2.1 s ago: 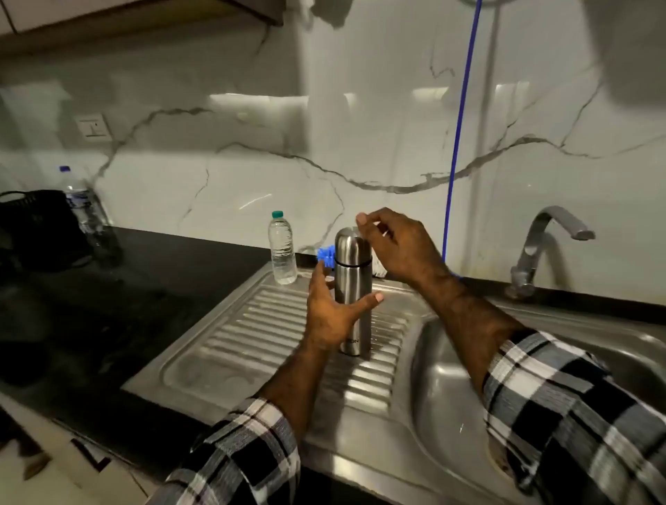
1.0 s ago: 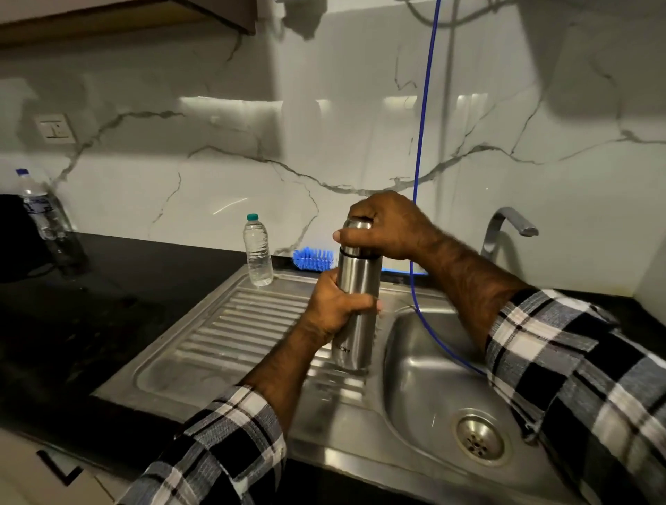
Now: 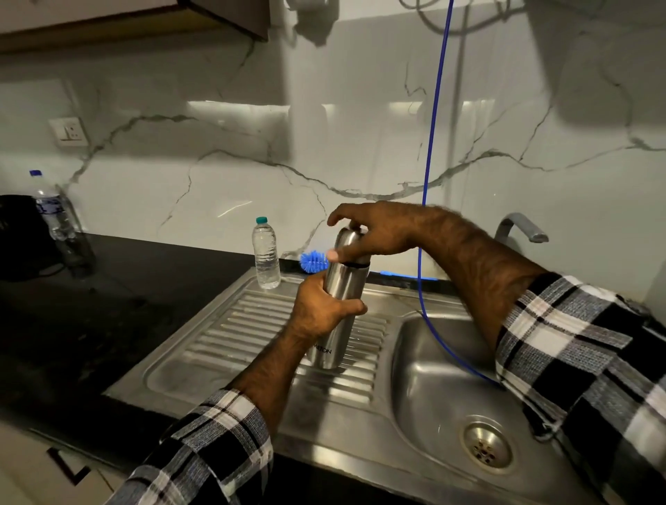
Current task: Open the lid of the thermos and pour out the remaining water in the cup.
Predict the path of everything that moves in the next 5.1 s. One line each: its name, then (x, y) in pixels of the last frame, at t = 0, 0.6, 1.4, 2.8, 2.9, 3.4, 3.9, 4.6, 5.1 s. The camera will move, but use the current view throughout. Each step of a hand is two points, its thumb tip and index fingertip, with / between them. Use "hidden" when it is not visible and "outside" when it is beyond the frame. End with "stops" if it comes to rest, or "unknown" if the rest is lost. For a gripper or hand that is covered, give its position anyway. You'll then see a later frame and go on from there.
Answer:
steel thermos body: (338, 314) (325, 313) (283, 303) (326, 327) (325, 325) (322, 312) (325, 314) (319, 287) (308, 302)
steel thermos cup lid: (352, 246) (340, 247) (353, 267) (365, 320) stops
black thermos stopper: hidden hidden (291, 236) (334, 242) (338, 243) (340, 236) (337, 239) (333, 220) (318, 233)
left hand: (365, 308)/(344, 284) (352, 306)/(332, 284) (307, 294)/(288, 274) (349, 322)/(338, 304) (351, 322)/(338, 303) (353, 305)/(333, 286) (349, 305)/(331, 286) (345, 280)/(326, 260) (333, 293)/(315, 274)
right hand: (333, 254)/(333, 232) (325, 254)/(325, 242) (344, 269)/(349, 253) (324, 242)/(347, 250) (322, 243)/(346, 254) (316, 231)/(347, 247) (331, 243)/(316, 233) (324, 223)/(320, 215) (306, 237)/(304, 222)

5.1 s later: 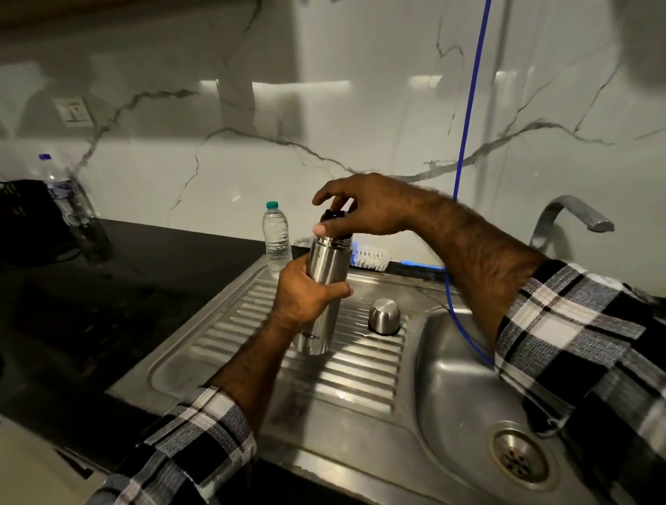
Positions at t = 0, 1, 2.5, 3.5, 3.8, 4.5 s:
steel thermos body: (323, 298) (314, 299) (267, 284) (553, 310) (584, 376) (617, 392)
black thermos stopper: (334, 221) (323, 222) (340, 329) stops
left hand: (351, 288)/(330, 266) (342, 292)/(320, 269) (292, 273)/(264, 256) (486, 299)/(466, 286) (481, 319)/(474, 305) (473, 324)/(465, 316)
right hand: (320, 225)/(318, 208) (319, 234)/(306, 214) (330, 330)/(339, 304) (542, 268)/(551, 257) (534, 350)/(553, 322) (541, 384)/(549, 344)

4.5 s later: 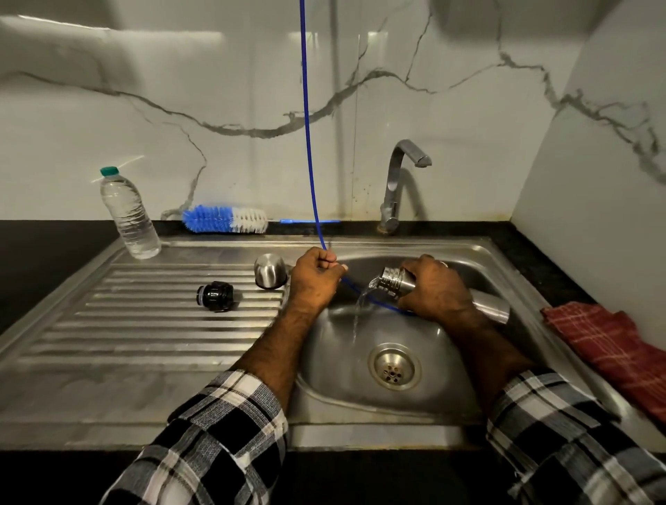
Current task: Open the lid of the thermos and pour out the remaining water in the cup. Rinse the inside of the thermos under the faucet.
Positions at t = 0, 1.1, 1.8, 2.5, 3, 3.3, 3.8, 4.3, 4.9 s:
steel thermos body: (445, 296) (449, 288) (445, 280) (417, 267) (413, 286) (408, 285) (402, 285) stops
left hand: (342, 266)/(334, 260) (342, 266)/(335, 261) (342, 266)/(335, 262) (340, 266)/(333, 261) (354, 232)/(351, 229) (395, 200)/(391, 196) (384, 205)/(383, 205) (371, 229)/(370, 219) (359, 244)/(361, 247)
right hand: (396, 304)/(401, 270) (395, 308)/(396, 281) (391, 305)/(389, 276) (381, 308)/(372, 282) (390, 267)/(407, 250) (392, 262)/(409, 251) (385, 265)/(401, 252) (385, 264)/(402, 247) (386, 265)/(406, 246)

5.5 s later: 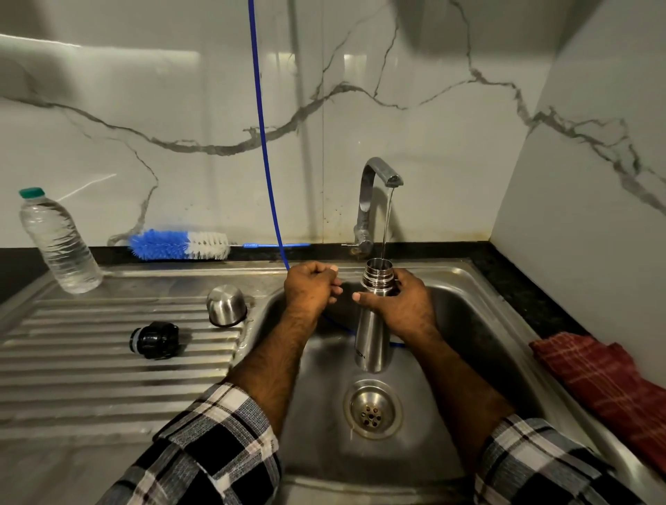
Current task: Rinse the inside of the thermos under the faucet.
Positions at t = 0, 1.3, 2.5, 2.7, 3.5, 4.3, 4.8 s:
left hand: (330, 268)/(333, 272) (333, 268)/(335, 272) (332, 269)/(335, 272) (332, 269)/(336, 272) (331, 273)/(336, 264) (347, 212)/(366, 224) (325, 301)/(322, 284)

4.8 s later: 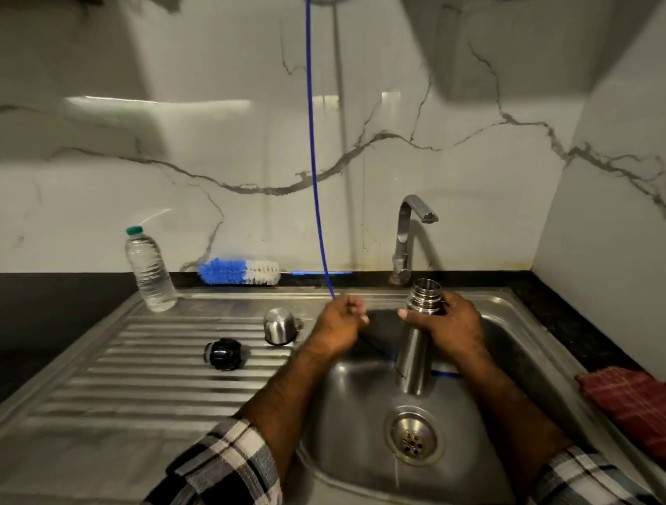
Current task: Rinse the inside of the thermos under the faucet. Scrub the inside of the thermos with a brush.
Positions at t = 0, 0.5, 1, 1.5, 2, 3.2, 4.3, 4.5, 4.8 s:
steel thermos body: (418, 337) (363, 286) (230, 239) (148, 250) (144, 271) (217, 323) (250, 338) (260, 337) (272, 343)
blue and white bottle brush: (248, 273) (248, 273) (248, 273) (262, 273) (257, 243) (338, 204) (326, 254) (333, 266) (343, 262)
left hand: (369, 326)/(365, 310) (393, 337)/(358, 298) (265, 270)/(229, 243) (165, 244)/(163, 250) (160, 269)/(151, 259) (250, 331)/(226, 301) (281, 359)/(264, 310) (289, 361)/(274, 315) (297, 367)/(287, 320)
right hand: (400, 316)/(420, 302) (343, 248)/(367, 236) (279, 177)/(287, 208) (280, 286)/(284, 275) (283, 268)/(284, 263) (403, 168)/(395, 173) (362, 215)/(362, 205) (370, 227)/(370, 228) (372, 251)/(373, 241)

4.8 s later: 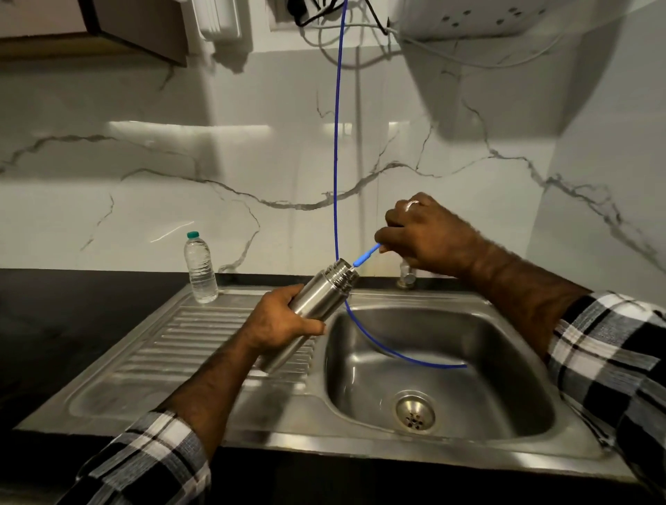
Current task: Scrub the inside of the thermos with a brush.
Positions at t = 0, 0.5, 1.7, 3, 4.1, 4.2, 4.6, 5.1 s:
blue and white bottle brush: (358, 262) (374, 280) (381, 290) (376, 285) (371, 280) (376, 294) (370, 285) (375, 290)
right hand: (383, 247)/(384, 241) (390, 267)/(405, 272) (399, 273)/(416, 284) (407, 276)/(416, 278) (404, 264)/(412, 264) (398, 274)/(416, 280) (399, 277)/(408, 277) (402, 285)/(405, 282)

